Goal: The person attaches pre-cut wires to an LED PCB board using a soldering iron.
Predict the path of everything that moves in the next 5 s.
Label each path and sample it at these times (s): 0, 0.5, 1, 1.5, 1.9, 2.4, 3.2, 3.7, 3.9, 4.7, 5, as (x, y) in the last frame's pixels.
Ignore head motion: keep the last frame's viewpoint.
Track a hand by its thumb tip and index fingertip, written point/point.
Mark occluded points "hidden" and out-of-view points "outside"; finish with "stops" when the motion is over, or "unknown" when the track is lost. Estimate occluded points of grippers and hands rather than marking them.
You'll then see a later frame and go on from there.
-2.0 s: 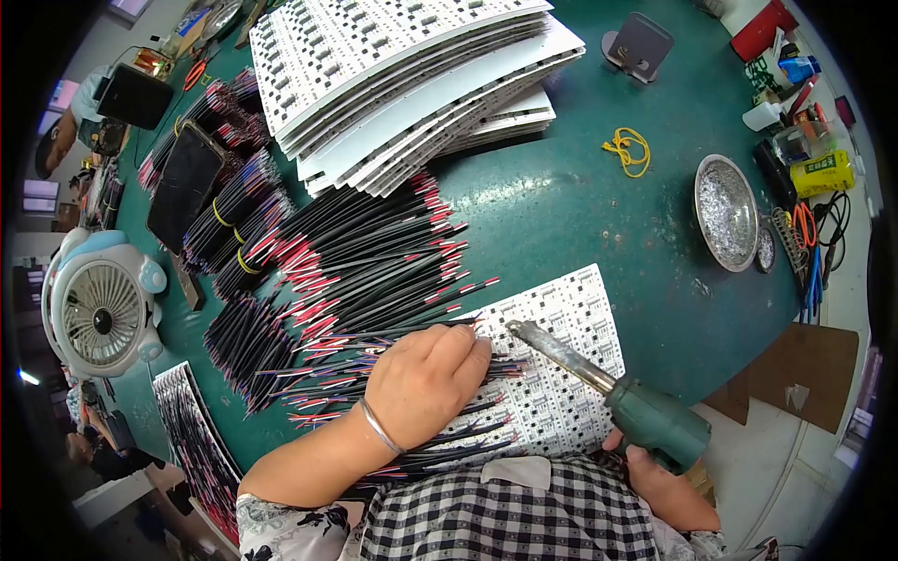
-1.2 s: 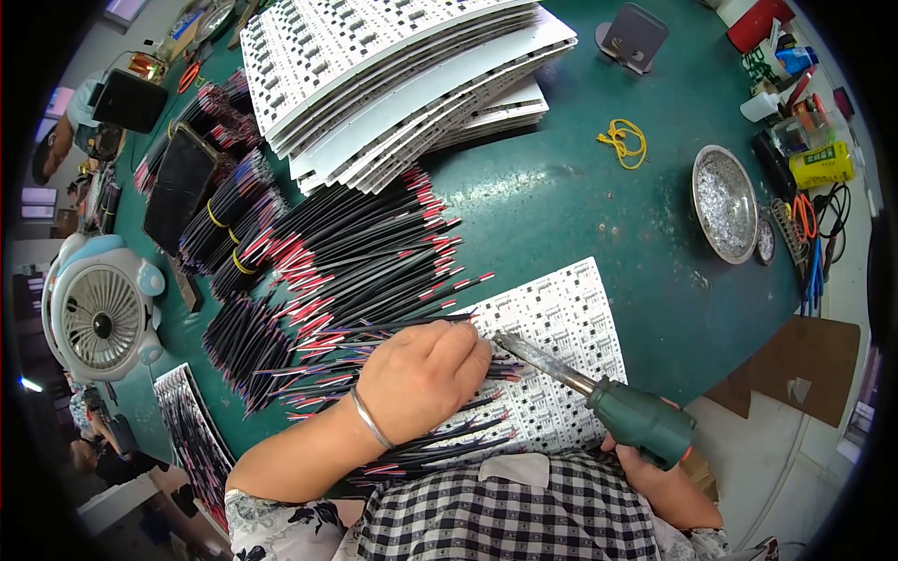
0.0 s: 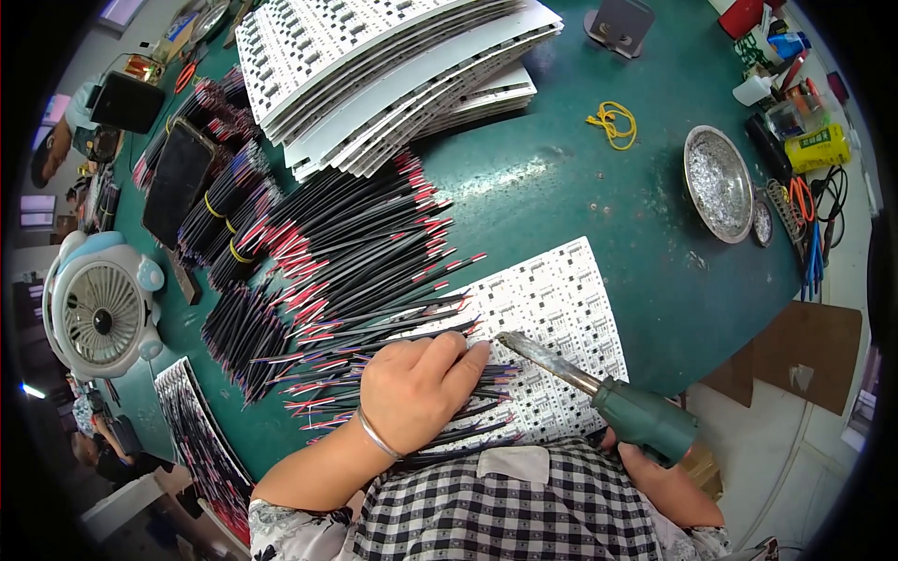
green soldering gun: (622, 403) (629, 409) (615, 412) (655, 403) (631, 422) (618, 422) (621, 422) (624, 428) (647, 425) (620, 440) (612, 441)
bunch of purple-tipped black wires: (491, 373) (492, 373) (492, 375) (482, 386) (486, 392) (495, 399) (496, 396) (495, 399) (490, 401) (498, 423) (499, 423)
left hand: (460, 373)/(483, 348) (460, 367)/(481, 347) (463, 370)/(484, 351) (453, 382)/(481, 357) (452, 399)/(475, 377) (473, 393)/(489, 367) (471, 384)/(493, 368) (473, 388)/(493, 372) (471, 387)/(493, 371) (482, 411)/(498, 391) (484, 411)/(498, 390)
right hand: (604, 448)/(608, 418) (607, 450)/(617, 406) (607, 451)/(615, 414) (638, 453)/(637, 396) (612, 456)/(609, 430) (601, 461)/(605, 435) (604, 463)/(606, 437) (607, 459)/(609, 432) (622, 458)/(621, 438) (603, 472)/(602, 452) (601, 468)/(605, 448)

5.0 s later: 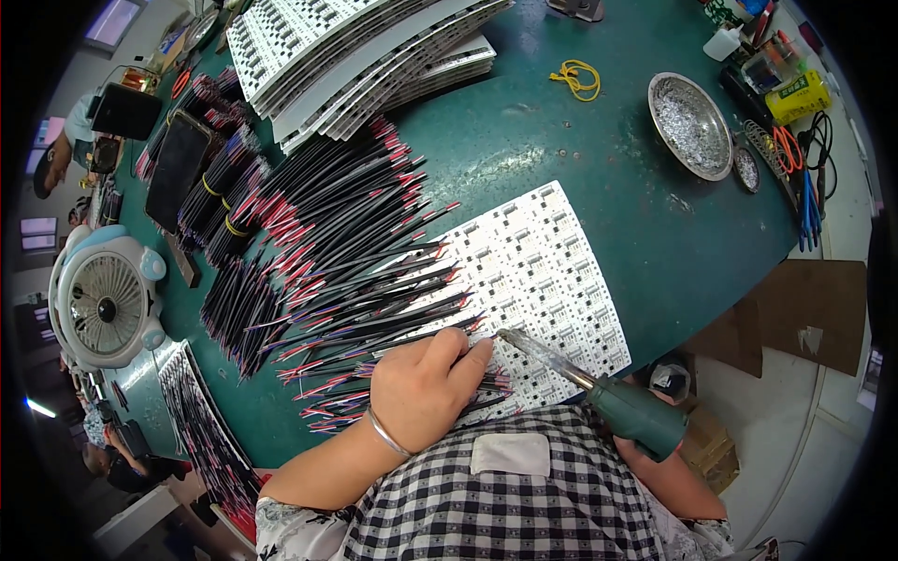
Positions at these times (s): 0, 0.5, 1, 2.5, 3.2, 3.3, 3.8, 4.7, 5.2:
green soldering gun: (613, 401) (621, 402) (607, 408) (615, 416) (619, 420) (619, 420) (647, 416) (627, 432) (619, 434)
bunch of purple-tipped black wires: (488, 380) (488, 379) (495, 382) (499, 387) (502, 394) (502, 394) (498, 400) (508, 416) (508, 415)
left hand: (472, 369)/(484, 345) (463, 365)/(484, 344) (470, 365)/(484, 349) (480, 386)/(495, 364) (482, 390)/(497, 368) (482, 391)/(497, 368) (479, 392)/(498, 372) (488, 405)/(506, 382) (489, 404)/(506, 381)
right hand: (604, 432)/(606, 409) (608, 437)/(606, 414) (599, 438)/(597, 417) (610, 445)/(612, 426) (611, 449)/(610, 427) (609, 450)/(608, 428) (618, 452)/(616, 436) (615, 460)/(615, 440) (610, 462)/(612, 441)

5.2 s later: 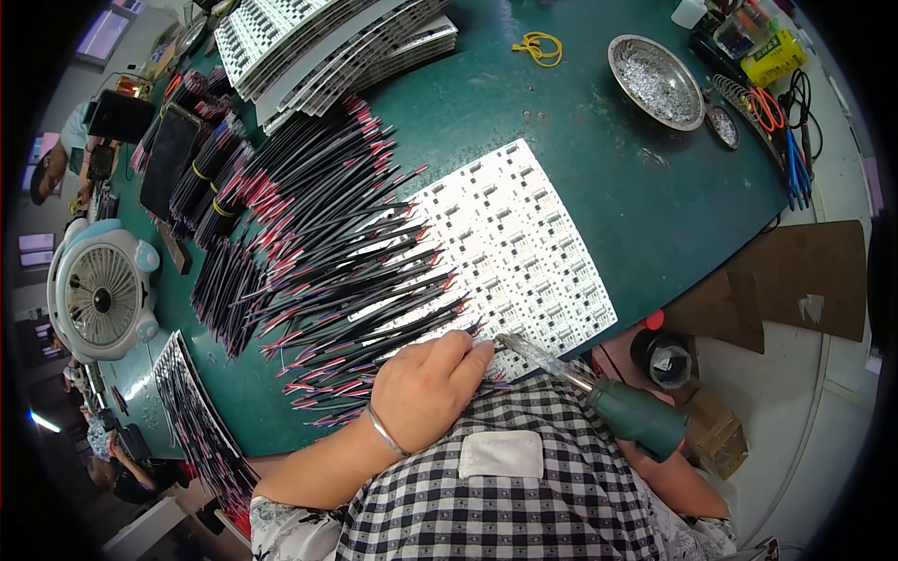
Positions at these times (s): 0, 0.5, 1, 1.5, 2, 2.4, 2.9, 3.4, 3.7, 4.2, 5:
green soldering gun: (613, 403) (624, 397) (612, 408) (640, 402) (618, 412) (624, 413) (620, 412) (626, 415) (682, 379) (691, 303) (692, 302)
bunch of purple-tipped black wires: (490, 383) (486, 385) (493, 387) (489, 397) (488, 409) (490, 408) (488, 409) (500, 410) (500, 408) (216, 275) hidden
left hand: (469, 372)/(484, 346) (467, 372)/(483, 348) (471, 375)/(485, 353) (470, 379)/(490, 356) (471, 389)/(491, 364) (471, 385)/(491, 364) (468, 389)/(495, 369) (479, 390)/(501, 368) (477, 393)/(496, 368) (215, 284)/(206, 262) (331, 164)/(326, 143)
right hand: (606, 433)/(606, 410) (614, 434)/(616, 408) (601, 436)/(600, 415) (617, 436)/(612, 418) (605, 446)/(604, 422) (608, 439)/(607, 415) (612, 442)/(610, 415) (607, 435)/(607, 413) (666, 419)/(643, 369) (684, 352)/(663, 310) (683, 342)/(665, 299)

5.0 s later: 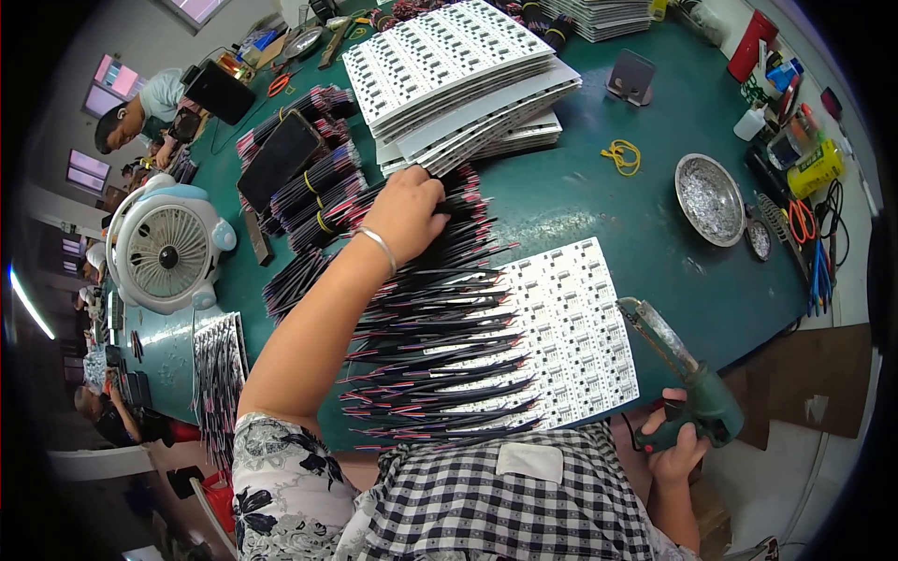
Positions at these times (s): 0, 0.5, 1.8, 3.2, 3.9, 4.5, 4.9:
green soldering gun: (704, 391) (705, 379) (656, 354) (642, 367) (637, 360) (639, 366) (671, 367)
bunch of red-tipped black wires: (446, 206) (293, 250) (474, 296) stops
left hand: (436, 213)/(436, 193) (266, 226)/(269, 210) (509, 296)/(528, 278) (501, 308)/(529, 281) (509, 296)/(526, 284) (502, 304)/(529, 284) (504, 304)/(527, 285)
right hand: (690, 423)/(683, 386) (691, 419)/(679, 380) (637, 392)/(636, 364) (624, 404)/(626, 380) (624, 397)/(626, 373) (625, 406)/(627, 383) (642, 406)/(641, 373)

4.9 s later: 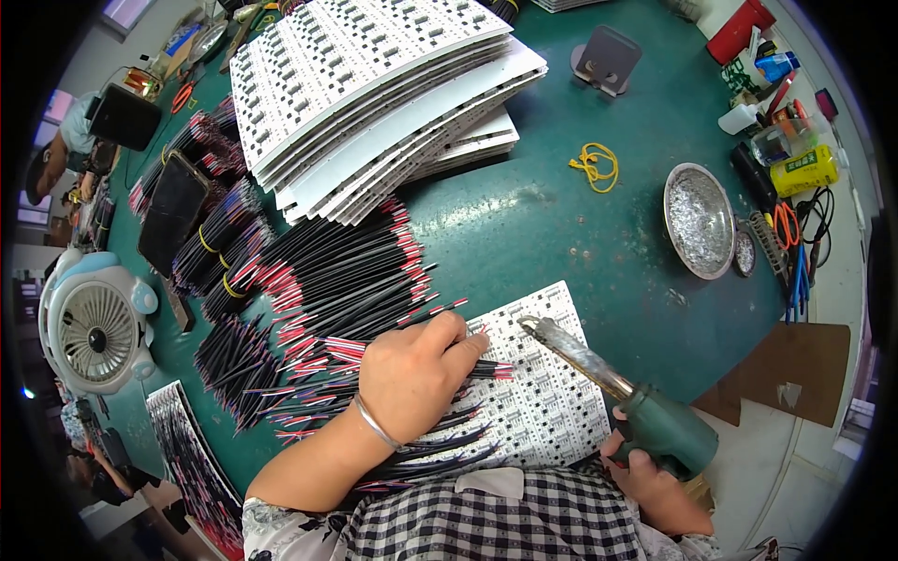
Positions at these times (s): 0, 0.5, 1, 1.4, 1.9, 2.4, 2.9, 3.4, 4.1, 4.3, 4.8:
green soldering gun: (647, 411) (654, 409) (625, 432) (635, 418) (637, 417) (625, 416) (616, 416) (632, 414) (618, 421) (632, 421) (617, 423)
bunch of red-tipped black wires: (418, 362) (413, 383) (425, 380) stops
left hand: (455, 363)/(480, 341) (452, 392)/(467, 368) (463, 388)/(483, 363) (468, 381)/(485, 355) (468, 386)/(478, 370) (468, 381)/(486, 360) (475, 379)/(489, 357) (465, 389)/(491, 358) (464, 390)/(492, 359) (465, 389)/(492, 359) (468, 380)/(493, 361)
right hand: (616, 456)/(614, 414) (635, 455)/(635, 402) (603, 464)/(602, 438) (615, 462)/(609, 420) (612, 464)/(608, 421) (610, 462)/(610, 416) (606, 456)/(602, 419) (615, 460)/(617, 415) (605, 460)/(605, 422) (615, 463)/(611, 419) (604, 461)/(604, 432)

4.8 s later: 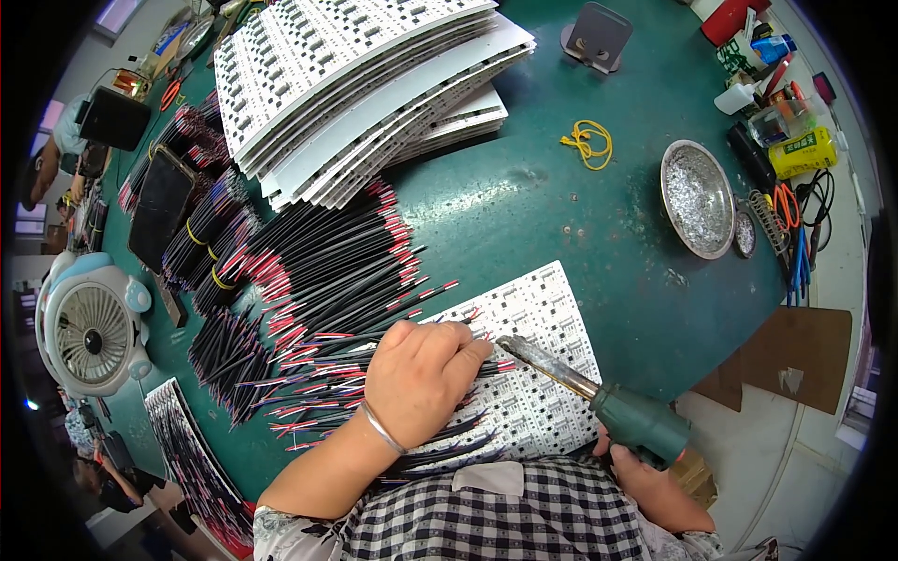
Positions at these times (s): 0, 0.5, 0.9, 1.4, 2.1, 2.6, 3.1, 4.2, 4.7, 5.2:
green soldering gun: (617, 410) (657, 411) (629, 432) (624, 431) (634, 421) (613, 429) (611, 429) (627, 442) (611, 441) (645, 435)
bunch of red-tipped black wires: (418, 372) (410, 379) (414, 398) (430, 393) (421, 406) (429, 397) (430, 397) (429, 396) (428, 393) (409, 412)
left hand: (462, 368)/(487, 348) (450, 373)/(478, 351) (457, 396)/(467, 380) (468, 392)/(490, 369) (456, 407)/(482, 386) (467, 394)/(492, 366) (470, 392)/(494, 366) (477, 388)/(493, 367) (473, 385)/(495, 371) (457, 412)/(478, 392)
right hand: (605, 449)/(604, 419) (633, 460)/(630, 407) (610, 462)/(609, 424) (597, 461)/(600, 431) (618, 457)/(605, 420) (592, 459)/(593, 436) (591, 458)/(591, 438) (594, 459)/(589, 439) (589, 462)/(590, 439) (623, 469)/(617, 421)

